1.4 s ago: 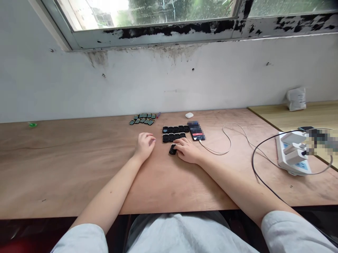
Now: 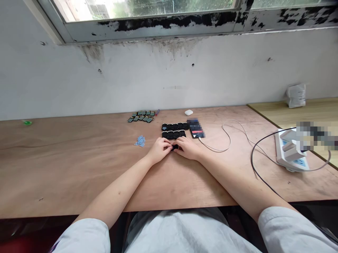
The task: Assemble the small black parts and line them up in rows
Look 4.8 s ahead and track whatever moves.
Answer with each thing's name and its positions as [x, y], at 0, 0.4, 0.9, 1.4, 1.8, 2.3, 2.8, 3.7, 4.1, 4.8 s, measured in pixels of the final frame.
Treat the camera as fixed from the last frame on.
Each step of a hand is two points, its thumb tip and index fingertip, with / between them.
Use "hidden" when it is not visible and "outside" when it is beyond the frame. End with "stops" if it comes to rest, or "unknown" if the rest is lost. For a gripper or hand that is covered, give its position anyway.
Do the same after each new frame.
small black plastic part: [175, 147] [175, 146] [175, 147] [175, 147] [173, 144] [159, 134] [165, 136] stops
small black plastic part: [186, 126] [186, 126] [186, 126] [186, 126] [186, 126] [186, 126] [186, 126] [181, 139] [179, 145] [169, 149]
left hand: [172, 147]/[173, 148] [169, 151]/[174, 150] [168, 151]/[174, 149] [169, 150]/[174, 149] [168, 148]/[171, 147] [161, 140]/[160, 138] [164, 143]/[164, 137] [140, 137]/[143, 135] [142, 137]/[141, 138] [142, 134]/[142, 135]
right hand: [175, 150]/[173, 146] [175, 150]/[173, 146] [175, 150]/[174, 146] [175, 150]/[173, 146] [177, 148]/[172, 140] [179, 146]/[173, 136] [179, 137]/[182, 130] [181, 138]/[185, 136] [176, 147]/[178, 148] [175, 152]/[171, 150]

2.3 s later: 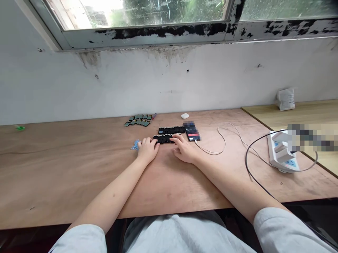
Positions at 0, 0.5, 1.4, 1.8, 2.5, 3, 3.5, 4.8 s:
small black plastic part: [183, 129] [183, 129] [178, 142] [175, 149] [166, 153] stops
left hand: [158, 144]/[157, 142] [161, 147]/[161, 141] [137, 141]/[140, 139] [139, 141]/[138, 142] [139, 139]/[139, 140] [167, 149]/[167, 148] [166, 156]/[169, 154] [165, 155]/[167, 156]
right hand: [175, 150]/[170, 139] [175, 141]/[179, 134] [178, 142]/[181, 140] [173, 150]/[175, 152] [172, 156]/[168, 154] [173, 155]/[170, 152] [172, 155]/[169, 151] [172, 155]/[168, 150]

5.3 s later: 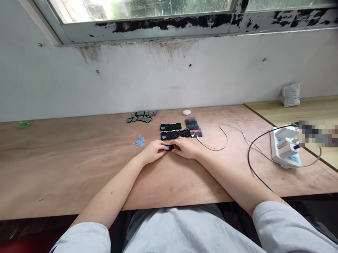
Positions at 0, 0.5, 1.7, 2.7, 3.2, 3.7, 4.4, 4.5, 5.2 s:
small black plastic part: [170, 148] [165, 136] [163, 128] stops
small black plastic part: [187, 134] [187, 134] [187, 134] [178, 145] [172, 152] [172, 149] stops
small blue insert: hidden hidden hidden hidden [147, 133] [157, 140] [169, 148] [169, 148] hidden
small blue insert: [168, 148] hidden [163, 129] stops
left hand: [165, 151]/[170, 150] [159, 141]/[163, 139] [161, 127]/[162, 127] [141, 138]/[141, 138] [144, 134]/[146, 133] [158, 141]/[157, 139] [166, 147]/[168, 146] [167, 148]/[170, 146] [167, 151]/[171, 150]
right hand: [173, 151]/[170, 146] [175, 148]/[170, 139] [175, 147]/[172, 146] [179, 138]/[181, 137] [170, 155]/[170, 153] [176, 153]/[170, 146] [172, 152]/[168, 144] stops

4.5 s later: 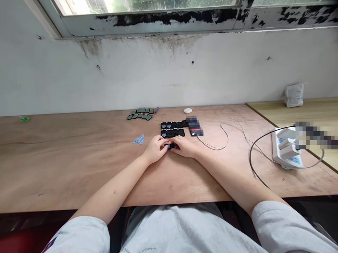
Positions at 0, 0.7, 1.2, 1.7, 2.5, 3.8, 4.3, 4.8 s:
small black plastic part: [172, 146] [173, 145] [172, 146] [161, 132] [161, 135] stops
small black plastic part: [185, 124] [185, 124] [185, 124] [185, 124] [185, 124] hidden hidden [168, 149]
small blue insert: [170, 146] hidden hidden hidden [162, 135] stops
small blue insert: hidden hidden hidden hidden hidden hidden [145, 134] [166, 148]
left hand: [167, 146]/[170, 144] [167, 149]/[171, 148] [167, 148]/[172, 147] [159, 139]/[161, 136] [161, 142]/[162, 134] [141, 137]/[141, 137] [143, 135]/[143, 136] [165, 145]/[163, 148]
right hand: [172, 150]/[168, 142] [173, 149]/[169, 142] [172, 149]/[169, 143] [176, 146]/[170, 136] [176, 141]/[175, 139] [181, 134]/[186, 134] [175, 147]/[179, 151] [175, 150]/[170, 150]

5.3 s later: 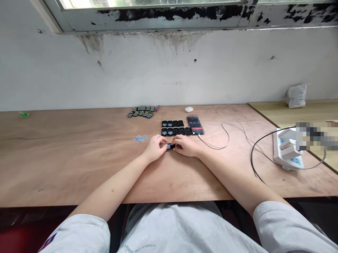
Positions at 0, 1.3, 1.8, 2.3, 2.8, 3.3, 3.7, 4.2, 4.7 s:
small black plastic part: [171, 146] [173, 145] [156, 125] [160, 122] [164, 123] stops
small black plastic part: [189, 131] [189, 131] [189, 131] [189, 131] [189, 131] hidden hidden hidden [170, 147]
small blue insert: [169, 146] hidden hidden hidden hidden [164, 124] stops
left hand: [167, 145]/[168, 144] [168, 151]/[173, 148] [156, 128]/[156, 129] [161, 122]/[158, 126] [166, 125]/[164, 126] [153, 128]/[155, 127] [144, 137]/[145, 137] [146, 135]/[146, 136] [165, 143]/[165, 144]
right hand: [175, 149]/[171, 146] [174, 148]/[170, 143] [177, 142]/[173, 137] [178, 142]/[173, 140] [178, 142]/[173, 140] [182, 135]/[179, 133] [182, 133]/[186, 133] [176, 140]/[179, 143] [173, 151]/[168, 146]

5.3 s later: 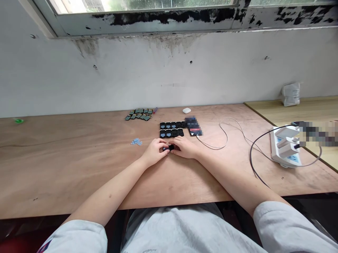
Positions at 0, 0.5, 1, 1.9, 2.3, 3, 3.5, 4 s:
small black plastic part: [170, 148] [170, 149] [170, 148] [163, 133] [156, 133] [162, 134] stops
left hand: [168, 150]/[169, 149] [166, 152]/[169, 150] [166, 152]/[170, 149] [158, 140]/[160, 138] [158, 139]/[157, 136] [161, 143]/[162, 133] [148, 137]/[145, 130] [139, 136]/[138, 137]
right hand: [172, 152]/[168, 145] [172, 151]/[168, 145] [172, 151]/[169, 145] [176, 142]/[172, 134] [177, 141]/[173, 139] [178, 139]/[174, 140] [175, 136]/[180, 125] [177, 138]/[182, 133]

